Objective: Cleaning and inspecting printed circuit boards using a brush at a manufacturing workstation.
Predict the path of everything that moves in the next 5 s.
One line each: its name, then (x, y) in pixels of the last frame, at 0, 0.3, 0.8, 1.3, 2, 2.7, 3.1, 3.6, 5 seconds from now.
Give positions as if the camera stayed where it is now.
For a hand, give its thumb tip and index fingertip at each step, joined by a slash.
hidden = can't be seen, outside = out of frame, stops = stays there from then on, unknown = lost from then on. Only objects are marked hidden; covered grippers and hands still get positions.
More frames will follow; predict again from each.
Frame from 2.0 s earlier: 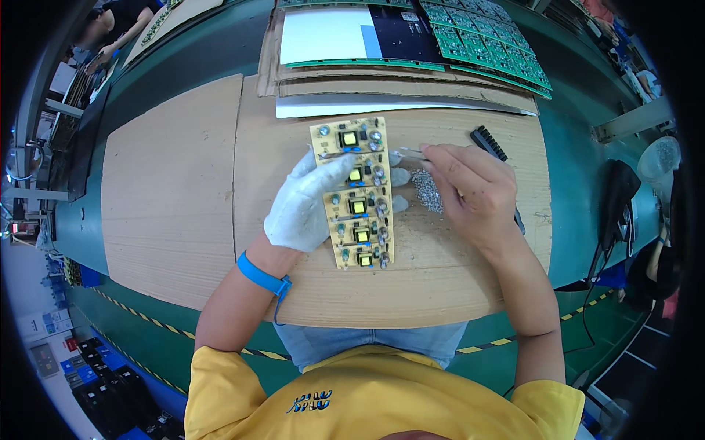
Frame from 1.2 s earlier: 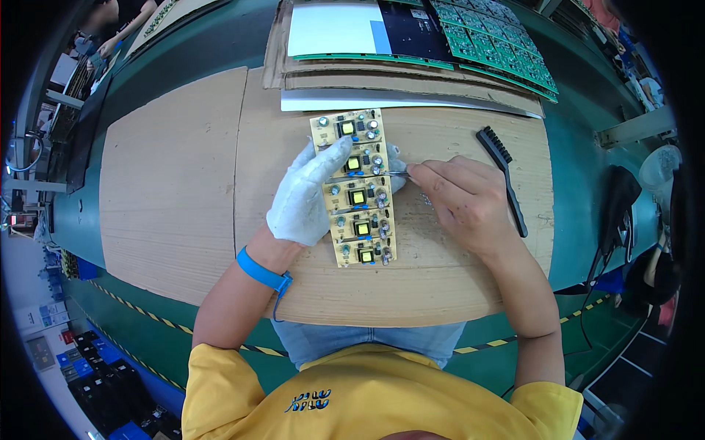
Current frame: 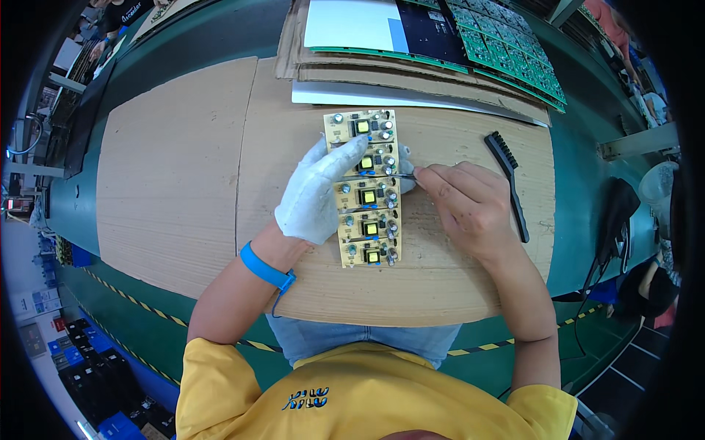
circuit board strip with yellow transformers: (366, 189) (365, 193) (356, 177) (358, 169) (360, 143) (367, 148) (370, 155) (374, 161) (362, 149)
black tweezers: (408, 176) (404, 180) (435, 155) (434, 190) (431, 167) (443, 175) (443, 181) (443, 187) (416, 199)
left hand: (360, 139)/(384, 133) (362, 140)/(386, 136) (342, 122)/(372, 115) (327, 112)/(367, 106) (357, 137)/(390, 127) (366, 147)/(391, 135) (369, 151)/(392, 143) (370, 158)/(394, 151) (355, 140)/(383, 134)
right hand: (438, 188)/(422, 172) (438, 192)/(420, 175) (445, 161)/(443, 146) (410, 207)/(419, 178) (430, 184)/(431, 157) (432, 182)/(430, 168) (429, 185)/(427, 173) (431, 189)/(427, 179) (420, 204)/(416, 192)

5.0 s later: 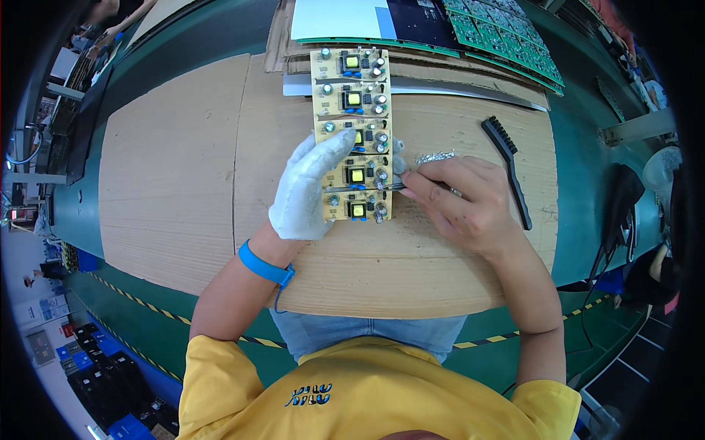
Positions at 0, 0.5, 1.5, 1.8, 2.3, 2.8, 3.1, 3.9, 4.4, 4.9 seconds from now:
circuit board strip with yellow transformers: (354, 137) (359, 144) (353, 132) (354, 133) (355, 129) (370, 119) (375, 59) outside outside outside
black tweezers: (410, 186) (398, 195) (413, 178) (422, 167) (534, 115) (542, 142) stops
left hand: (346, 129)/(375, 122) (350, 132)/(381, 132) (307, 107)/(373, 108) (305, 107)/(370, 107) (309, 107)/(378, 103) (326, 102)/(379, 88) (326, 98)/(363, 71) (374, 100)/(398, 109) (384, 107)/(402, 117) (332, 96)/(368, 113)
right hand: (417, 192)/(411, 180) (418, 197)/(416, 189) (417, 188)/(413, 173) (426, 173)/(424, 152) (525, 108)/(528, 107) (433, 157)/(424, 141) (412, 119)/(411, 75) (357, 11)/outside outside (558, 12)/(568, 9)

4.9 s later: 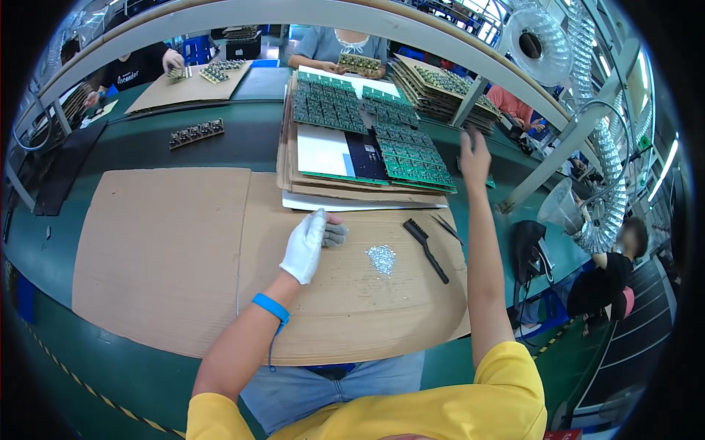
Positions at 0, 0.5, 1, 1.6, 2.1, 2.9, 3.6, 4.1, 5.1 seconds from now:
circuit board strip with yellow transformers: (485, 176) (480, 174) (515, 188) (389, 254) (328, 307) (333, 311) (326, 314) (386, 234) (350, 225)
black brush: (426, 249) (426, 249) (426, 249) (426, 249) (400, 280) (323, 328) (393, 288) (408, 276) (436, 249)
left hand: (319, 209)/(337, 222) (336, 216)/(348, 231) (352, 232)/(366, 247) (317, 218)/(344, 201) (327, 329)/(292, 278) (349, 340)/(313, 296) (344, 340)/(306, 293) (369, 263)/(355, 183) (336, 223)/(338, 202)
right hand: (461, 134)/(470, 127) (459, 169)/(471, 162) (538, 206)/(519, 187) (445, 247)/(450, 241) (416, 292)/(413, 290) (373, 318)/(365, 312) (407, 298)/(401, 289) (423, 231)/(429, 198) (399, 227)/(372, 259)

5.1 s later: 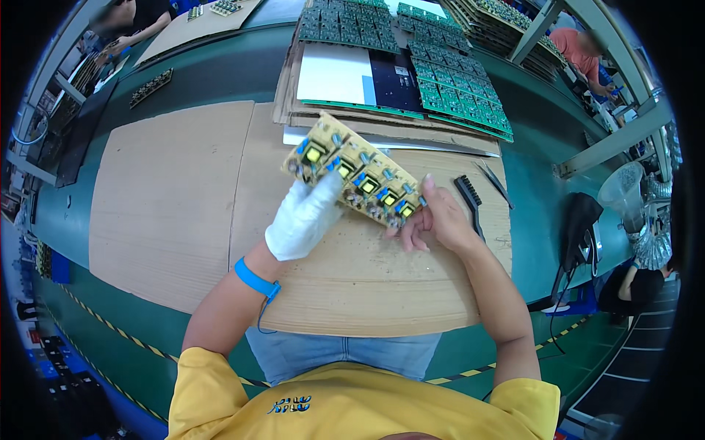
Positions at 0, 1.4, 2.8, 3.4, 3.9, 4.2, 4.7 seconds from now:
circuit board strip with yellow transformers: (355, 173) hidden (348, 184) (359, 188) (339, 60) (355, 59) (347, 66)
right hand: (427, 176)/(390, 212) (489, 169)/(493, 163) (491, 174)/(504, 167) (394, 236)/(383, 209) (390, 75)/(375, 48) (374, 76)/(381, 53) (369, 138)/(372, 110)

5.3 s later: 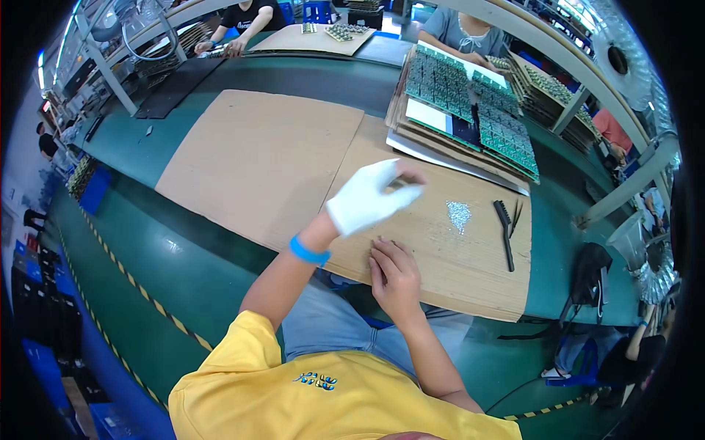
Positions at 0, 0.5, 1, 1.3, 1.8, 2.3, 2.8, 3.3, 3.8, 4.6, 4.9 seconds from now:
brown cardboard sheet: (264, 165) (263, 168) (236, 111) (197, 109) (200, 126) (194, 140) (225, 148) (265, 163) (270, 167) stops
circuit board strip with yellow transformers: hidden hidden hidden (205, 128) (213, 148) (224, 172) (237, 198) (334, 302) hidden hidden hidden
left hand: (415, 196)/(420, 177) (268, 257)/(277, 225) (191, 189)/(192, 170) (137, 181)/(136, 170) (137, 213)/(137, 205) (132, 252)/(144, 239) (208, 222)/(205, 202) (275, 232)/(281, 212) (344, 284)/(341, 270) (415, 354)/(429, 324) (461, 317)/(484, 290)
right hand: (376, 260)/(375, 253) (372, 264)/(372, 255) (376, 262)/(374, 253) (377, 263)/(377, 253) (243, 170)/(240, 154) (211, 143)/(205, 138) (287, 212)/(273, 195) (365, 296)/(353, 283) (446, 306)/(448, 297) (462, 343)/(459, 340) (469, 324)/(468, 322)

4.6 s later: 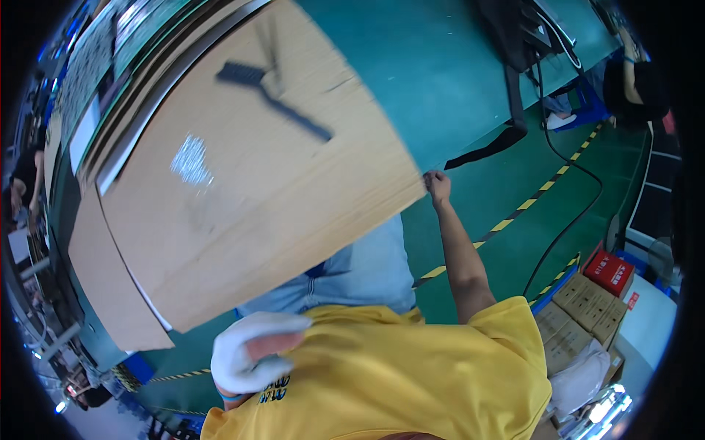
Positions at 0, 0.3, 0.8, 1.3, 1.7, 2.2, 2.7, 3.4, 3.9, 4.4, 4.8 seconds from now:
circuit board strip with yellow transformers: hidden hidden hidden hidden (473, 183) (434, 296) (272, 404) (176, 269) (173, 223) (173, 202) (169, 215)
left hand: (299, 356)/(290, 307) (332, 250)/(322, 198) (332, 237)/(359, 198) (341, 217)/(364, 181) (298, 245)/(262, 205) (214, 195)/(186, 187) (197, 154)/(186, 145) (190, 193)/(182, 181) (205, 125)/(200, 129) (183, 141)/(174, 139) (205, 100)/(197, 77)
right hand: (428, 172)/(423, 171) (419, 145)/(416, 144) (335, 144)/(331, 142) (419, 179)/(417, 177) (467, 194)/(464, 187) (452, 265)/(452, 231) (378, 307)/(373, 269) (311, 185)/(319, 180) (306, 154)/(311, 155) (295, 148)/(299, 150) (293, 162)/(302, 162)

